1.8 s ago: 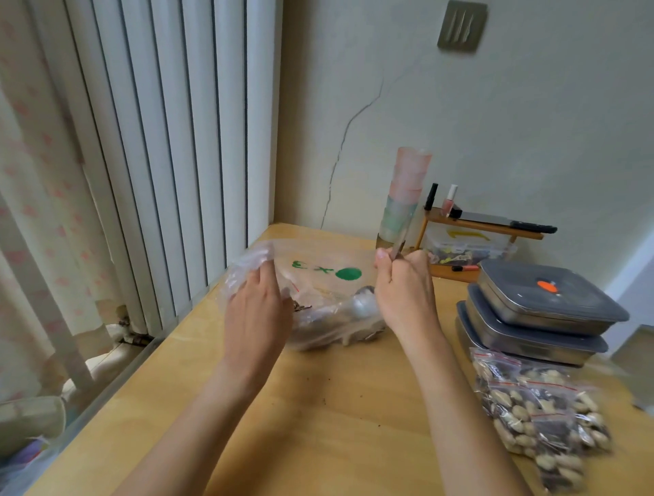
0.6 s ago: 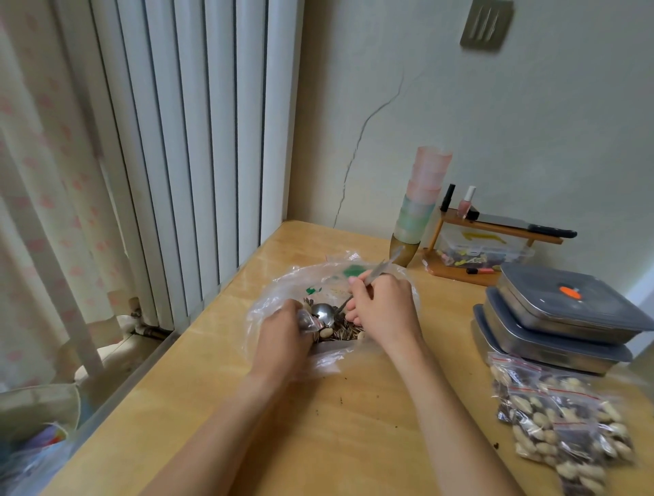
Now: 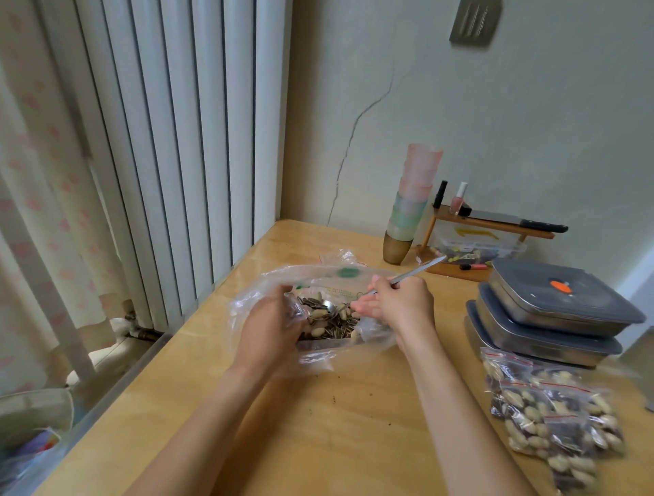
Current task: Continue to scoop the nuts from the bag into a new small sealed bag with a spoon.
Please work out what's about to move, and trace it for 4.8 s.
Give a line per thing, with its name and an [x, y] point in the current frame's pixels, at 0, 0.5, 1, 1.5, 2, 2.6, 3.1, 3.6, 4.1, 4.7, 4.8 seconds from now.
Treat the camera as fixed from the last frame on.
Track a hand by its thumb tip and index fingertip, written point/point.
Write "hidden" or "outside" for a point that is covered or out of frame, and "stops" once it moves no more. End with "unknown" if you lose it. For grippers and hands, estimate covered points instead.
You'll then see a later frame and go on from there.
long metal spoon: [380, 285] [384, 282] [389, 284] [383, 280] [365, 267] [369, 264] [360, 257] [356, 257] [346, 256] [346, 257] [351, 251]
small zip bag filled with nuts: [296, 309] [299, 316] [299, 318] [306, 318] [312, 316] [312, 315] [311, 311] stops
left hand: [303, 316]/[292, 287] [324, 324]/[296, 292] [325, 329]/[302, 295] [312, 331]/[311, 302] [333, 333]/[317, 290] [332, 333]/[318, 294] [337, 316]/[312, 289] [338, 313]/[312, 288] [336, 312]/[309, 293] stops
right hand: [381, 284]/[369, 295] [386, 272]/[376, 287] [391, 273]/[382, 288] [385, 265]/[376, 284] [358, 246]/[359, 271] [367, 243]/[364, 265] [352, 245]/[353, 261] [348, 248]/[351, 268] [338, 247]/[340, 254] [340, 247]/[342, 255] [346, 243]/[347, 252]

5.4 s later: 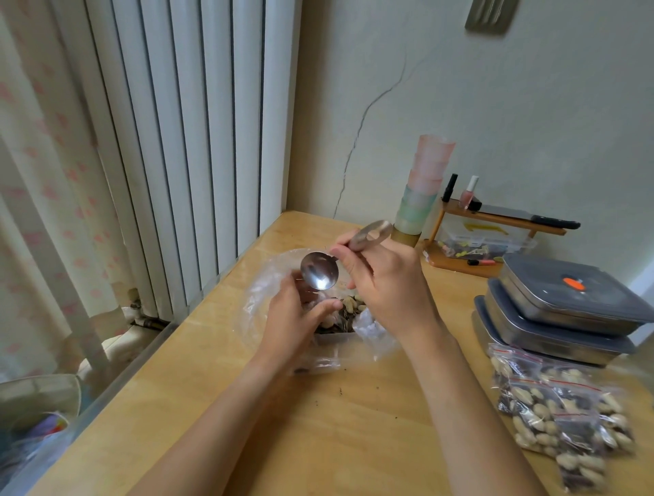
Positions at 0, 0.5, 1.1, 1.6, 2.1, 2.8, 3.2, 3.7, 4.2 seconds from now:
large clear plastic bag of nuts and seeds: [319, 309] [319, 309] [327, 297] [329, 293] [328, 299] [320, 302] [317, 304] [311, 307] [309, 307]
long metal spoon: [345, 251] [369, 245] [400, 260] [404, 257] [387, 269] [380, 266] [374, 270] [367, 266] [365, 267]
small zip bag filled with nuts: [315, 301] [317, 311] [302, 278] [301, 276] [310, 298] [306, 299] stops
left hand: [345, 300]/[314, 278] [333, 323]/[310, 284] [319, 272]/[317, 286] [318, 269]/[308, 285] [319, 294]/[314, 303] [308, 301]/[303, 306] [307, 307]/[305, 301] [308, 304]/[303, 291] [307, 302]/[298, 288]
right hand: [342, 241]/[341, 246] [363, 234]/[360, 244] [397, 246]/[397, 251] [406, 242]/[405, 247] [386, 259]/[386, 272] [376, 254]/[372, 270] [372, 254]/[369, 272] [363, 252]/[360, 266] [358, 255]/[356, 272]

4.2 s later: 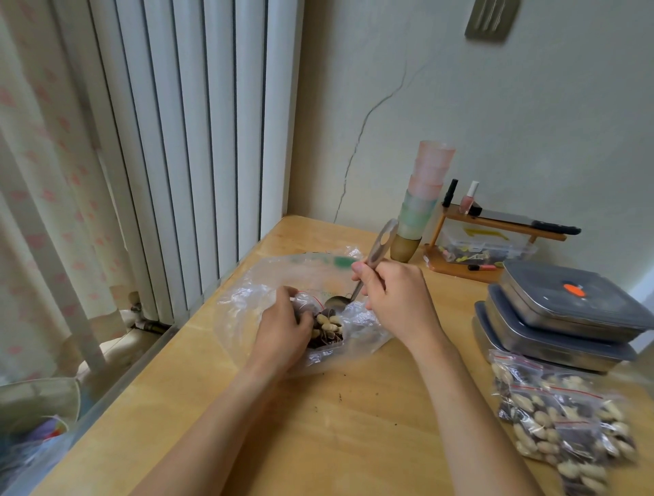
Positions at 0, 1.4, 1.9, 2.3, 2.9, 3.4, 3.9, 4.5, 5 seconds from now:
long metal spoon: [365, 272] [394, 278] [374, 263] [359, 258] [355, 258] [355, 259] [353, 254] [375, 260] [343, 263]
left hand: [307, 307]/[298, 293] [321, 331]/[306, 307] [334, 311]/[312, 302] [333, 307]/[313, 301] [338, 310]/[315, 297] [336, 310]/[314, 298] [333, 305]/[316, 293] [331, 305]/[313, 301] [335, 308]/[317, 299]
right hand: [358, 261]/[356, 277] [401, 264]/[386, 282] [374, 244]/[365, 264] [355, 245]/[352, 263] [351, 247]/[350, 256] [352, 248]/[351, 258] [349, 245]/[349, 250] [382, 237]/[376, 261] [342, 247]/[341, 259]

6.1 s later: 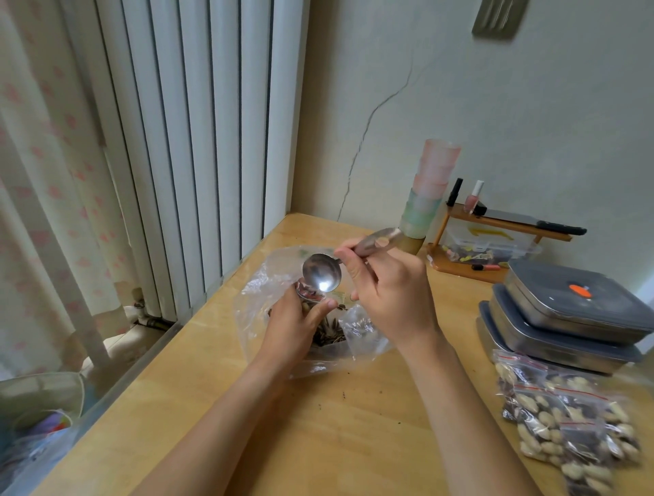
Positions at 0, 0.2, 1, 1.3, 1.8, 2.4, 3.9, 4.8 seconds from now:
long metal spoon: [348, 255] [352, 253] [371, 296] [371, 312] [340, 301] stops
small zip bag filled with nuts: [312, 301] [311, 301] [315, 302] [325, 304] [326, 304] [321, 307] [329, 317] [327, 314]
left hand: [335, 297]/[319, 289] [334, 300]/[312, 289] [338, 305]/[318, 294] [346, 320]/[325, 296] [341, 316]/[330, 293] [337, 314]/[324, 291] [328, 295]/[331, 300] [324, 289]/[328, 298]
right hand: [352, 243]/[351, 251] [356, 241]/[351, 248] [359, 293]/[354, 305] [333, 297]/[334, 314] [337, 301]/[338, 292] [327, 308]/[320, 303] [346, 295]/[347, 286] [352, 289]/[351, 296]

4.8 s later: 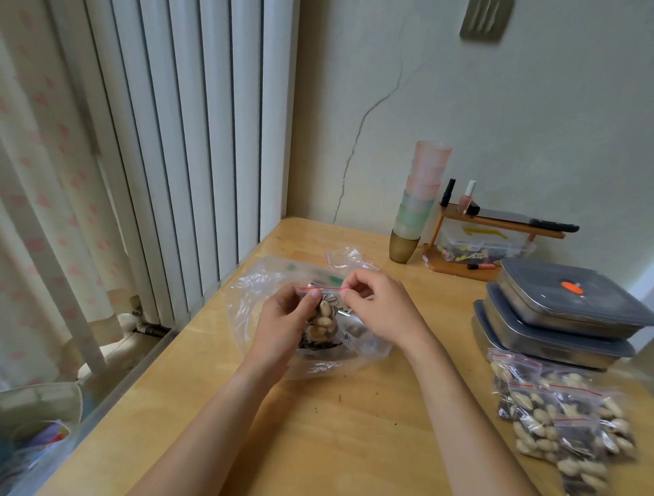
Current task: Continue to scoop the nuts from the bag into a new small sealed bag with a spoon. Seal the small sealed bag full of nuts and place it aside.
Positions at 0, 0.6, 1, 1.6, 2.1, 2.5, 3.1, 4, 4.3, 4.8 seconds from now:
small zip bag filled with nuts: [321, 317] [322, 320] [397, 367] [626, 469] [612, 463] [600, 453] stops
small empty clear zip bag: [348, 260] [348, 260] [348, 260] [348, 260] [348, 260] [348, 260] [348, 260] [353, 254] [324, 294] [317, 319]
left hand: [318, 292]/[322, 301] [321, 294]/[325, 300] [394, 332]/[394, 342] [640, 490]/[600, 437] [607, 481]/[575, 437] [539, 419]/[528, 398] [307, 331]/[307, 317] [318, 293]/[325, 300] [326, 311]/[319, 311] [321, 309]/[325, 318]
right hand: [346, 292]/[345, 298] [337, 293]/[339, 301] [401, 337]/[407, 341] [627, 423]/[620, 431] [636, 432]/[623, 435] [641, 395]/[634, 396] [385, 298]/[372, 304] [371, 262]/[364, 259] [339, 297]/[338, 304] [325, 304]/[327, 301]

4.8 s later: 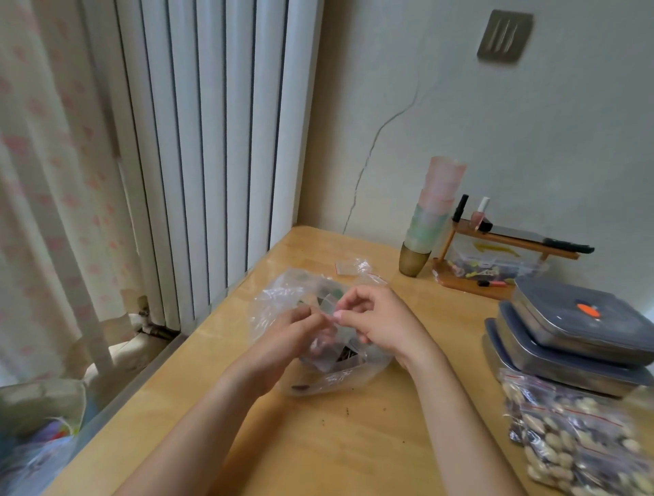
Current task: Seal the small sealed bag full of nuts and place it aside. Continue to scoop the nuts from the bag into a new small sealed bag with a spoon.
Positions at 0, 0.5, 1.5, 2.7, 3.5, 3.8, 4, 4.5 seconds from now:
large clear plastic bag of nuts and seeds: [321, 333] [321, 333] [321, 333] [321, 333] [307, 331] [305, 330] [307, 331] [332, 324]
long metal spoon: hidden hidden hidden [365, 291] [362, 304] [361, 305] [357, 304] [372, 297]
small empty clear zip bag: [327, 329] [327, 326] [324, 324] [306, 325] [278, 316] [273, 316] [276, 312] [307, 304]
left hand: [332, 319]/[335, 329] [338, 323]/[325, 326] [352, 340]/[337, 311] [330, 328]/[302, 308] [289, 312]/[267, 303] [275, 322]/[266, 306] [282, 317]/[275, 301] [331, 303]/[322, 291]
right hand: [336, 314]/[338, 312] [337, 320]/[343, 313] [330, 316]/[326, 323] [383, 271]/[380, 278] [376, 258]/[376, 274] [365, 256]/[369, 270] [357, 260]/[365, 263] [391, 264]/[382, 277]

